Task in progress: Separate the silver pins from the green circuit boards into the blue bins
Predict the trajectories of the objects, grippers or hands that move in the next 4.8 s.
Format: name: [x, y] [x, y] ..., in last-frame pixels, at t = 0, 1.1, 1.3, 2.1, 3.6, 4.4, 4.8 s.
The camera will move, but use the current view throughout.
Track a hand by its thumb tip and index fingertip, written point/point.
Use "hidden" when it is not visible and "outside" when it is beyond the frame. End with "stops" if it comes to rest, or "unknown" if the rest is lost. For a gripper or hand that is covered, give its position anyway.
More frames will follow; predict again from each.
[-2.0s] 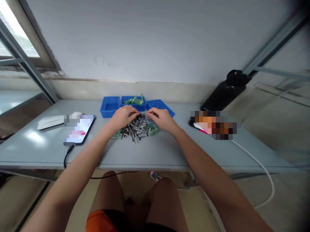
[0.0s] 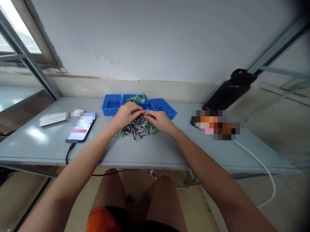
left hand: [143, 110]/[143, 112] [144, 112]/[145, 112] [141, 110]/[142, 110] [141, 109]/[141, 109] [140, 125]/[141, 127] [143, 116]/[144, 116] [141, 115]/[142, 117]
right hand: [145, 116]/[143, 118] [145, 117]/[144, 120] [148, 115]/[147, 116] [150, 112]/[149, 114] [152, 111]/[150, 113] [148, 116]/[146, 118] [150, 112]/[149, 114]

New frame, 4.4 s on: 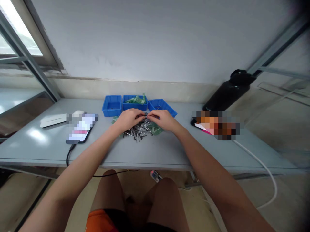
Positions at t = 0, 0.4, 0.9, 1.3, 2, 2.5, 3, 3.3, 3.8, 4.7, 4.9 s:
left hand: [143, 117]/[144, 117] [141, 116]/[142, 118] [144, 113]/[145, 115] [141, 116]/[142, 118] [146, 113]/[147, 114] [143, 118]/[145, 119] [141, 114]/[142, 115] [142, 111]/[142, 112] [141, 113]/[143, 114] [143, 112]/[144, 113] [141, 110]/[142, 112]
right hand: [148, 117]/[146, 119] [149, 112]/[148, 114] [145, 119]/[145, 121] [150, 112]/[149, 113] [146, 117]/[146, 119] [146, 114]/[145, 115] [148, 113]/[148, 116] [147, 115]/[147, 117] [150, 111]/[150, 113] [144, 119]/[145, 120] [148, 115]/[148, 116]

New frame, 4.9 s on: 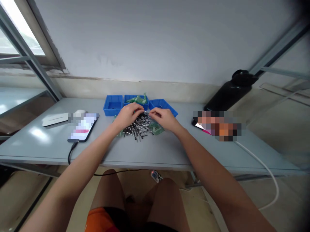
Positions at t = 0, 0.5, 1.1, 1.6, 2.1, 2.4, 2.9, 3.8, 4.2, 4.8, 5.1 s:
silver pin: [147, 112] [147, 112] [168, 105] hidden hidden hidden hidden hidden hidden hidden hidden
left hand: [142, 110]/[143, 112] [142, 117]/[143, 119] [139, 118]/[141, 117] [132, 120]/[134, 122] [133, 125]/[134, 127] [133, 122]/[134, 124] [148, 115]/[149, 116] [143, 114]/[144, 115] [143, 113]/[143, 114] [139, 110]/[140, 110] [103, 116]/[95, 112]
right hand: [149, 114]/[149, 116] [150, 113]/[149, 115] [168, 106]/[168, 106] [153, 112]/[151, 114] [154, 111]/[152, 113] [154, 112]/[152, 114] [143, 121]/[144, 121] [148, 115]/[145, 114] [149, 114]/[148, 114] [149, 117]/[148, 119] [148, 117]/[147, 119]

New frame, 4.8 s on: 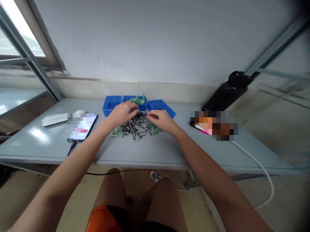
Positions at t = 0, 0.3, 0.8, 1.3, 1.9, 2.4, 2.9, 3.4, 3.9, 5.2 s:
smartphone with black charging cable: [83, 127] [83, 127] [79, 127] [74, 126] stops
silver pin: [144, 113] [145, 114] [147, 114] [146, 115] [147, 113] [146, 114] [147, 112] [146, 110] [145, 113] [149, 108]
left hand: [139, 111]/[140, 110] [103, 116]/[95, 113] [90, 125]/[78, 115] [98, 111]/[94, 107] [146, 114]/[150, 115] [143, 115]/[145, 114] [146, 112]/[146, 111] [146, 111]/[144, 111] [147, 117]/[145, 117] [128, 104]/[130, 103]
right hand: [148, 117]/[147, 119] [147, 117]/[146, 120] [148, 116]/[147, 119] [148, 117]/[146, 119] [144, 117]/[146, 120] [147, 114]/[147, 116] [146, 115]/[146, 116] [147, 114]/[146, 115] [148, 115]/[142, 114] [152, 111]/[150, 110]

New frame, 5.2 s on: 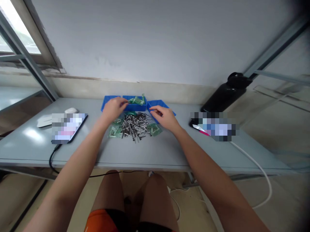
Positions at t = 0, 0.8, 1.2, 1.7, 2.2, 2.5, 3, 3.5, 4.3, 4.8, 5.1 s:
silver pin: [149, 109] [152, 108] [150, 109] [145, 111] [145, 115] [143, 113] [138, 110] [140, 111] [140, 107] stops
left hand: [127, 104]/[129, 104] [135, 120]/[137, 120] [132, 120]/[135, 122] [143, 111]/[145, 111] [143, 115]/[145, 115] [142, 113]/[143, 114] [137, 108]/[138, 110] [140, 109]/[141, 109] [139, 110]/[139, 112] [140, 111]/[139, 112] [140, 109]/[141, 108]
right hand: [151, 112]/[149, 111] [154, 111]/[151, 110] [153, 111]/[151, 111] [145, 116]/[145, 118] [147, 116]/[144, 117] [144, 114]/[142, 114] [140, 112]/[139, 115] [138, 112]/[140, 117] [141, 109]/[139, 108] [143, 108]/[141, 109] [141, 110]/[140, 112]

